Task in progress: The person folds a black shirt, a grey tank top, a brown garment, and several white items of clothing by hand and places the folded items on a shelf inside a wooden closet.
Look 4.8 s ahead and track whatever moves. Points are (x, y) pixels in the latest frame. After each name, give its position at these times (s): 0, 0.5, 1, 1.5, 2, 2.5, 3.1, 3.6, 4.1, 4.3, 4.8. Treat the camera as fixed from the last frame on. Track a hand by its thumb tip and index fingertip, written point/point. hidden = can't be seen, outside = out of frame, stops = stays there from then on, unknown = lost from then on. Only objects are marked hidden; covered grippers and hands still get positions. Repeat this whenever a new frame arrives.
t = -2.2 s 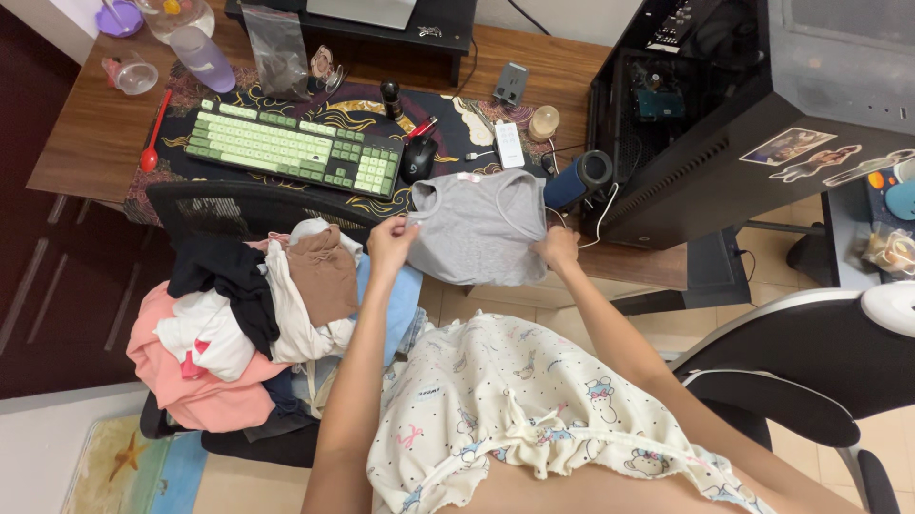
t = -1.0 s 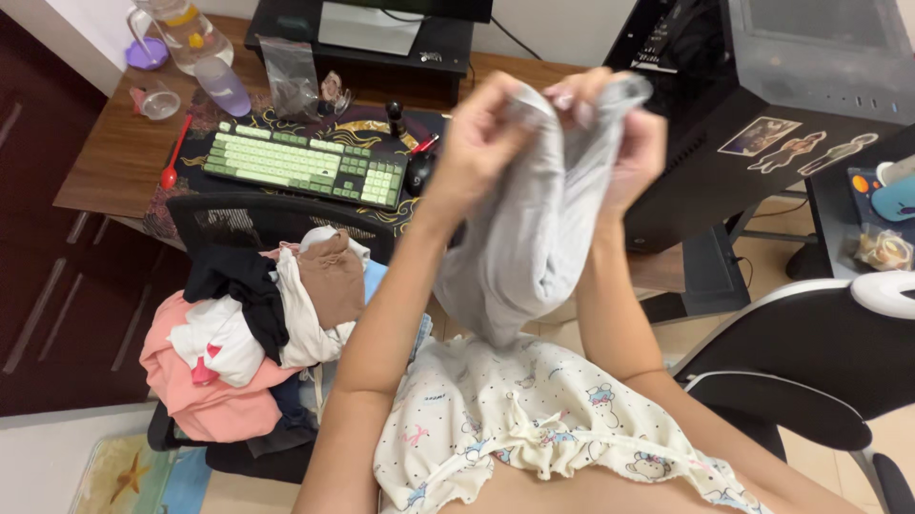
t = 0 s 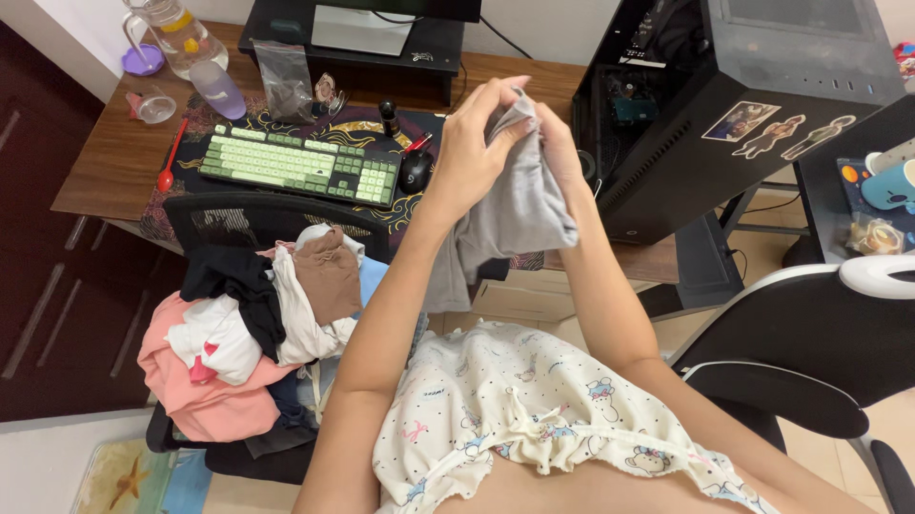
grey tank top: (512, 200) (471, 160) (474, 173) (469, 206) (470, 209) (468, 204) (473, 236) (460, 247) stops
brown garment: (327, 277) (327, 277) (327, 277) (327, 277) (327, 277) (327, 277) (327, 277) (327, 277) (276, 289) (256, 303) (227, 324)
left hand: (533, 117)/(514, 102) (462, 95)/(448, 93) (417, 87)/(408, 96) (444, 229)/(435, 226) (411, 196)/(402, 191) (444, 212)/(443, 214) (444, 248)/(427, 228) (382, 259)/(371, 238) (297, 314)/(281, 302) (254, 327)/(251, 325) (227, 321)/(209, 303)
right hand: (530, 101)/(511, 108) (493, 199)/(488, 162) (504, 123)/(499, 109) (515, 244)/(508, 239) (495, 205)/(510, 210) (492, 192)/(494, 198) (500, 272)/(515, 266) (444, 240)/(448, 212) (313, 277)/(320, 266) (307, 274)/(308, 279) (271, 272)/(277, 287)

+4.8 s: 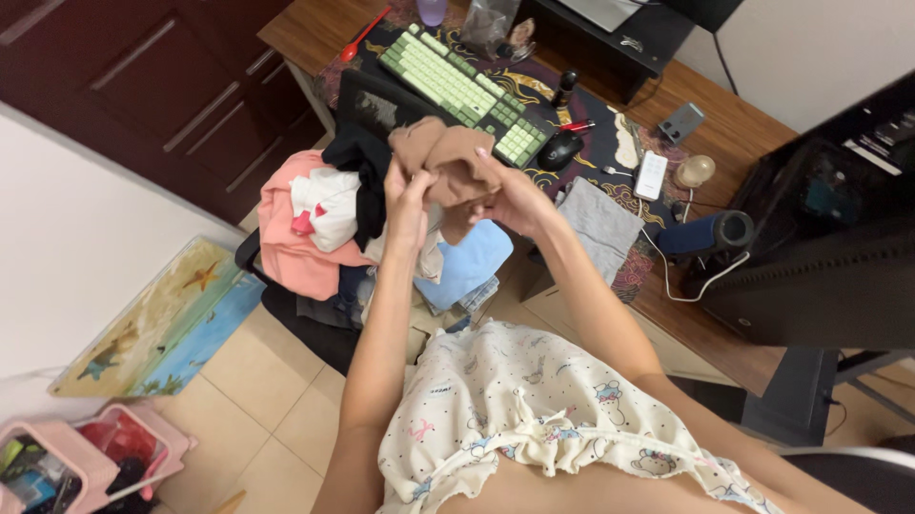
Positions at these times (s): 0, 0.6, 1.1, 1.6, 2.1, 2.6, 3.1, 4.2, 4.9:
brown garment: (449, 168) (555, 181) (615, 225) (651, 227) (634, 229) (641, 225) (614, 236) stops
pale grey-white garment: (432, 236) (432, 236) (432, 236) (432, 236) (432, 236) (432, 236) (470, 189) (451, 171) (648, 238)
left hand: (432, 172)/(426, 150) (550, 177)/(552, 153) (651, 168)/(644, 181) (633, 229)/(633, 211) (604, 230)/(594, 205) (585, 225)/(581, 201) (443, 215)/(426, 202) (452, 152)/(460, 145) (613, 223)/(614, 193)
right hand: (483, 150)/(466, 170) (594, 172)/(587, 173) (637, 220)/(622, 204) (676, 205)/(655, 212) (644, 232)/(689, 204) (602, 219)/(620, 195) (492, 194)/(499, 170) (477, 200)/(491, 147) (653, 251)/(653, 240)

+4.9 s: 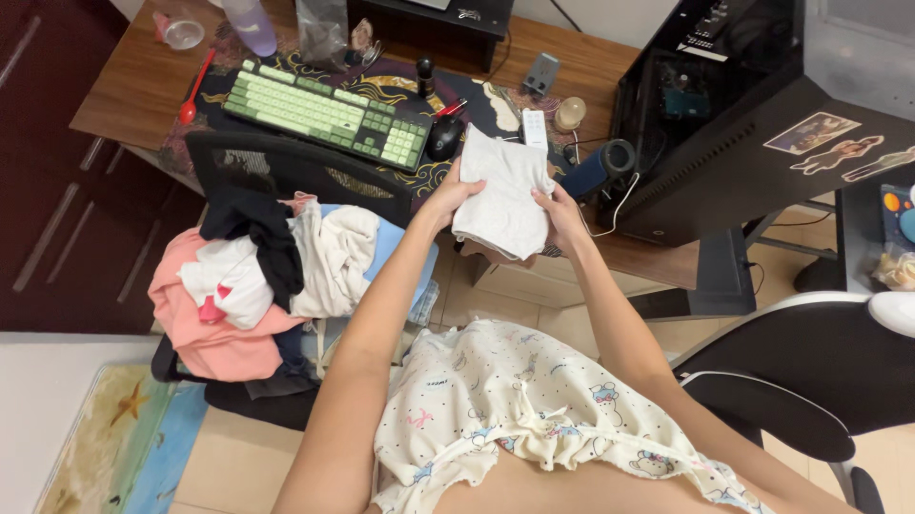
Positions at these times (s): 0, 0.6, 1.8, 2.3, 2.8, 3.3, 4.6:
black garment with white tag: (250, 220) (250, 220) (243, 217) (299, 202) (366, 208) (425, 184) (511, 161)
left hand: (486, 183)/(476, 154) (475, 196)/(464, 179) (225, 210)/(214, 213) (220, 155)/(237, 154) (349, 181)/(346, 174) (362, 154)/(367, 151) (477, 192)/(466, 166)
right hand: (533, 192)/(531, 181) (489, 197)/(500, 164) (418, 154)/(416, 145) (343, 233)/(320, 171) (382, 198)/(375, 194) (482, 137)/(459, 154) (480, 190)/(482, 161)

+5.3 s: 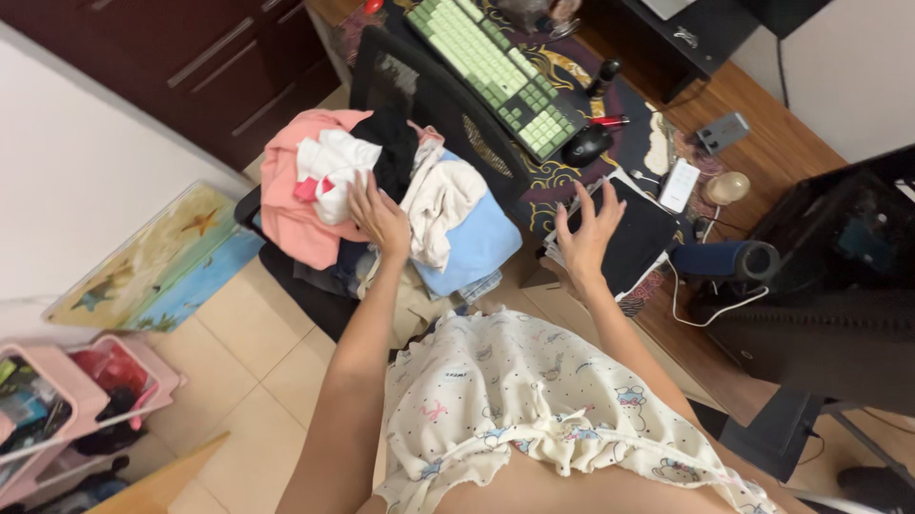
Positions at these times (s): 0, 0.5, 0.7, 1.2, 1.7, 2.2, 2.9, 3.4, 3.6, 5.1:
white garment with pink trim: (335, 171) (327, 158) (305, 147) (378, 176) (475, 222) (574, 191) (583, 247) (629, 252) (640, 232) (624, 213)
left hand: (382, 195)/(367, 171) (318, 180)/(297, 169) (277, 136)/(252, 123) (383, 139)/(382, 109) (519, 279)/(537, 255) (456, 288)/(483, 277) (618, 266)/(623, 244) (618, 182)/(619, 214) (632, 200)/(632, 196) (417, 165)/(401, 159)
right hand: (560, 210)/(578, 185) (488, 217)/(486, 195) (468, 209)/(465, 191) (468, 216)/(469, 140) (538, 183)/(489, 183) (640, 155)/(618, 137) (632, 217)/(610, 199) (669, 249)/(650, 236) (687, 223)/(662, 214) (585, 190)/(614, 166)

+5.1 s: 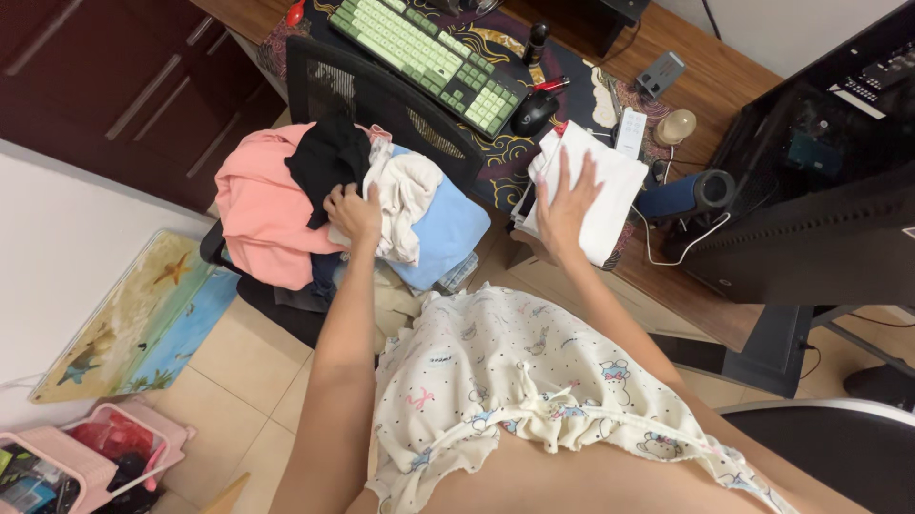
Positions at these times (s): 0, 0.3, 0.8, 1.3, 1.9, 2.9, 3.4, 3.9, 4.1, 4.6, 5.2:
plain black garment: (330, 163) (323, 150) (316, 125) (476, 183) (559, 212) (610, 206) (613, 203) (589, 236) stops
cream top: (393, 207) (393, 207) (393, 207) (393, 207) (393, 207) (393, 207) (393, 207) (393, 207) (368, 203) (313, 131) (443, 233)
left hand: (372, 187)/(355, 184) (349, 164)/(339, 169) (278, 124)/(284, 114) (481, 230)/(480, 227) (522, 191)/(515, 191) (581, 193)/(567, 168) (578, 190)/(557, 157) (410, 193)/(382, 178) (368, 197)/(361, 196) (252, 136)/(273, 105) (396, 153)/(388, 143)
right hand: (540, 180)/(563, 150) (501, 190)/(511, 166) (491, 186)/(490, 178) (505, 142)/(465, 135) (612, 177)/(575, 169) (640, 197)/(655, 206) (617, 199)/(642, 169) (562, 187)/(586, 156) (545, 169)/(566, 142) (444, 198)/(452, 156) (471, 151)/(452, 149)

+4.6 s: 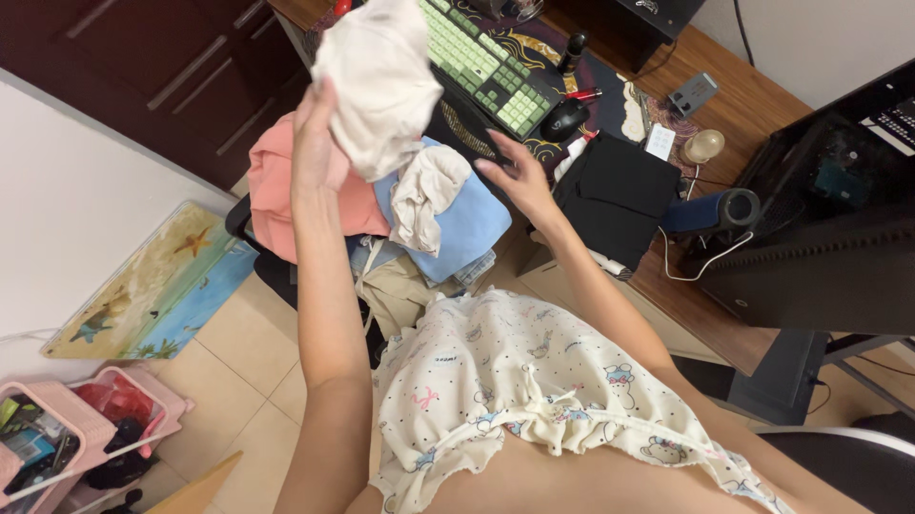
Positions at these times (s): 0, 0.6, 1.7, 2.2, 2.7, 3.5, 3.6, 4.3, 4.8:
cream top: (377, 83) (479, 192) (482, 160) (503, 169) (490, 162) (520, 197) (517, 198) (558, 182) (561, 165)
left hand: (323, 80)/(341, 60) (442, 119)/(435, 111) (463, 89)/(465, 59) (448, 95)/(448, 81) (469, 58)/(469, 60) (566, 149)/(559, 119) (553, 161)/(555, 118) (521, 89)/(517, 85) (575, 88)/(571, 86)
right hand: (480, 167)/(489, 131) (515, 117)/(496, 117) (570, 172)/(563, 161) (598, 142)/(577, 132) (610, 158)/(611, 155) (582, 123)/(557, 134) (601, 119)/(556, 126) (585, 150)/(582, 126) (633, 117)/(638, 129)

